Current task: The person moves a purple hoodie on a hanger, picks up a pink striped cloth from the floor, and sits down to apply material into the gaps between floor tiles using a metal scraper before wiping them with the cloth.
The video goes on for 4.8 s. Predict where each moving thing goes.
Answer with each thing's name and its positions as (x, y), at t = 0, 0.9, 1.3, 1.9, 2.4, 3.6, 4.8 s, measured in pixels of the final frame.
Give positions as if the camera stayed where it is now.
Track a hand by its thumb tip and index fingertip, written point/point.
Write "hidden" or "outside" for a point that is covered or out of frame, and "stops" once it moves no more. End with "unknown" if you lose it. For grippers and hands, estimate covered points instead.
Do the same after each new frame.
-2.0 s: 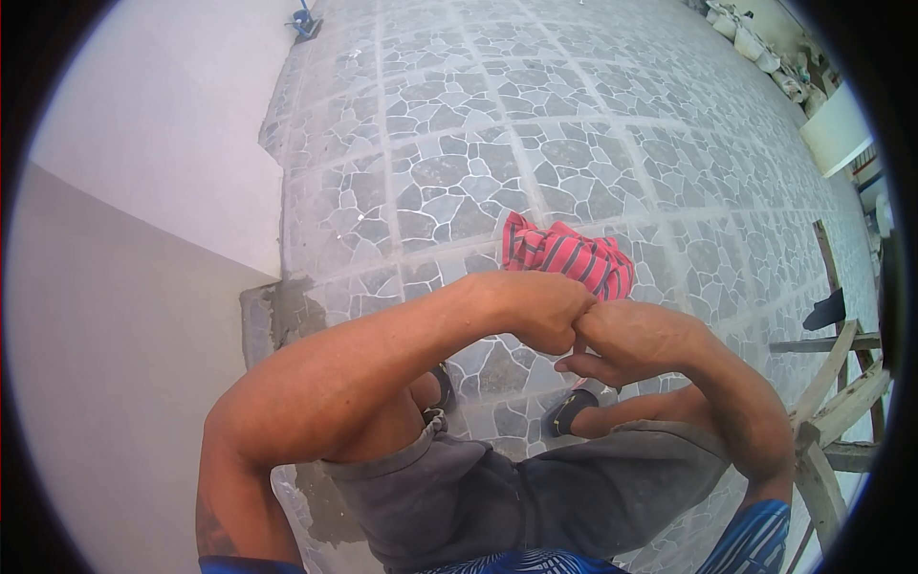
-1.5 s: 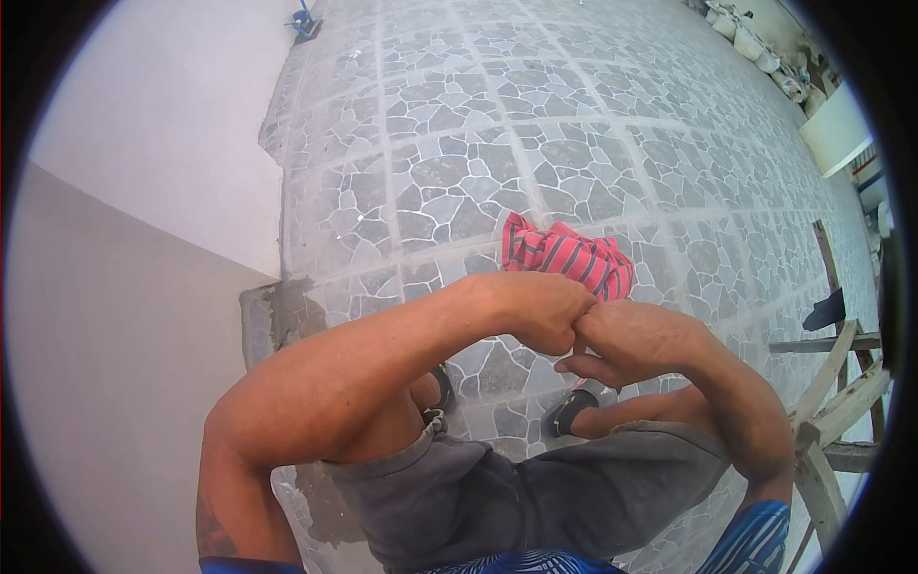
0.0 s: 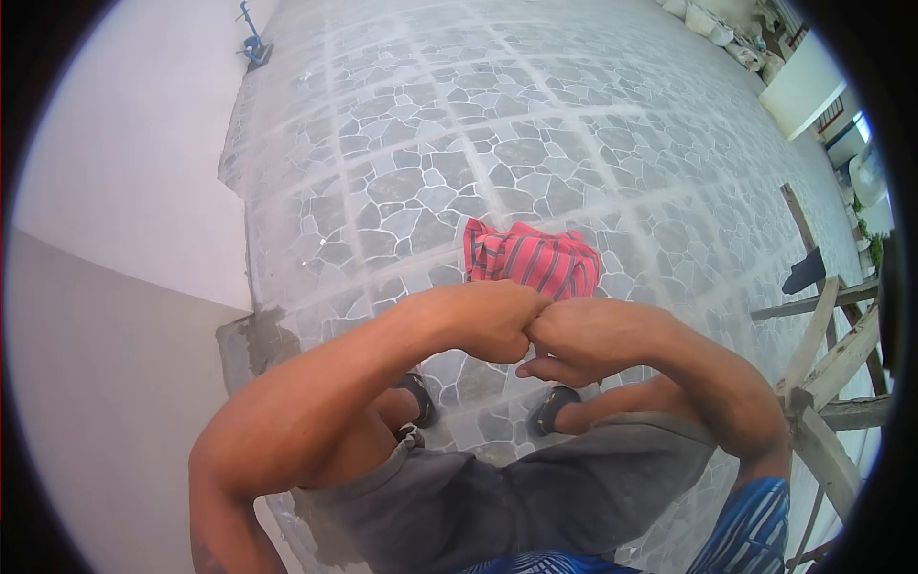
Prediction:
pink striped cloth: (535, 260) (535, 260) (535, 260) (550, 255) (556, 256) (556, 227) (680, 235)
flat metal scraper: hidden hidden hidden (583, 295) (633, 310) (598, 285) (507, 297)
left hand: (505, 342)/(537, 329) (503, 374)/(509, 337) (536, 288)/(535, 263) (543, 275)/(545, 259) (546, 272)/(546, 259) (545, 227)/(551, 240) (497, 269)/(505, 282)
right hand: (527, 375)/(551, 360) (670, 268)/(660, 241) (590, 316)/(589, 322) (578, 296)/(576, 301) (649, 316)/(648, 318) (608, 279)/(607, 284) (770, 242)/(768, 238)

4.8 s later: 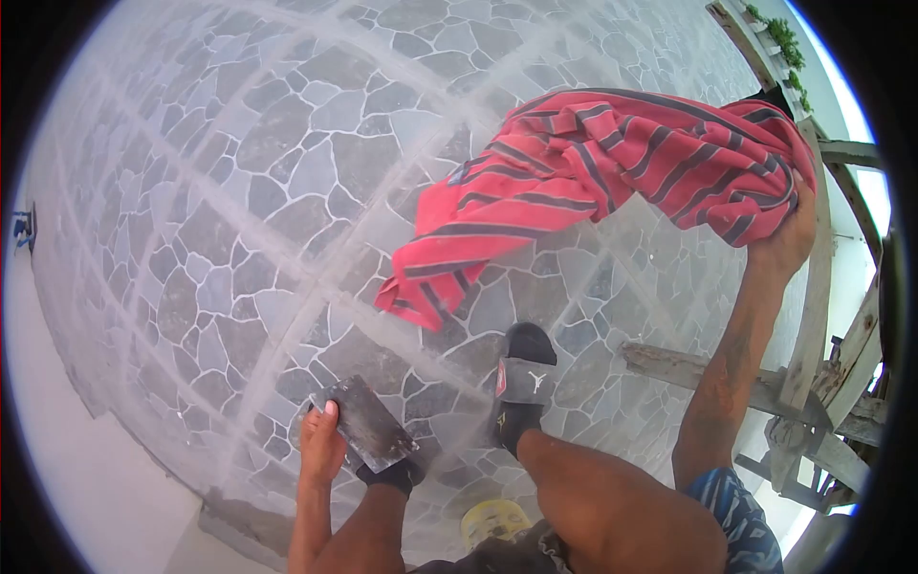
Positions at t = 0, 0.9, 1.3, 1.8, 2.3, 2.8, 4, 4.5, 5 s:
pink striped cloth: (602, 165) (576, 135) (616, 164) (589, 158) (526, 173) (567, 248) (642, 251) (655, 249) (629, 197)
left hand: (328, 403)/(352, 391) (339, 412)/(354, 403) (334, 414)/(349, 407) (329, 410)/(343, 402) (325, 411)/(340, 402) (325, 415)/(340, 404) (338, 411)/(351, 403) (330, 416)/(344, 403) (329, 409)/(345, 396)
right hand: (790, 170)/(778, 151) (490, 183)/(501, 155) (585, 255)/(591, 229) (552, 209)/(558, 188) (441, 141)/(449, 125) (505, 200)/(515, 185) (577, 238)/(584, 222) (562, 187)/(568, 194) (536, 148)/(547, 149)

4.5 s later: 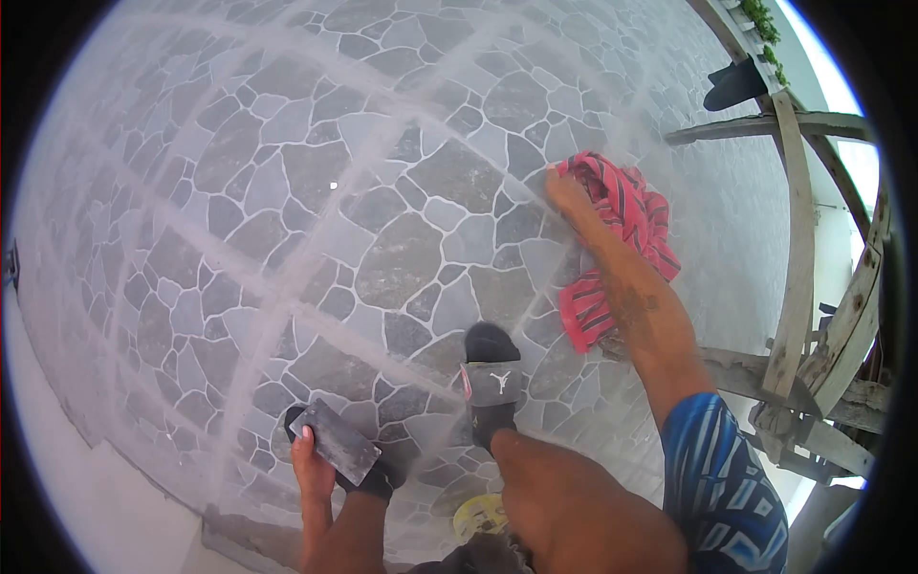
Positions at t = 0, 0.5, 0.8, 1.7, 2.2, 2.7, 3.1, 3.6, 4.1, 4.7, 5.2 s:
pink striped cloth: (622, 234) (591, 182) (523, 149) (613, 264) (606, 262) (630, 216) (639, 208) (646, 189) (602, 233) (570, 273) (565, 285)
flat metal scraper: (337, 441) (335, 432) (334, 433) (333, 443) (332, 441) (335, 443) (340, 437) (339, 437) (339, 434) (224, 538) outside
left hand: (303, 428)/(316, 414) (301, 421)/(316, 407) (300, 417)/(315, 406) (299, 431)/(314, 413) (297, 431)/(311, 416) (300, 431)/(316, 413) (307, 423)/(321, 406) (307, 421)/(320, 405) (307, 419)/(321, 404) (195, 558)/(203, 537) unknown
right hand: (518, 178)/(527, 184) (489, 139)/(502, 139) (453, 175)/(452, 158) (518, 331)/(519, 315) (490, 371)/(509, 345) (561, 228)/(581, 207) (531, 266)/(548, 253) (587, 178)/(592, 177) (477, 339)/(493, 312) (468, 403)/(468, 374) (528, 405)/(528, 378)

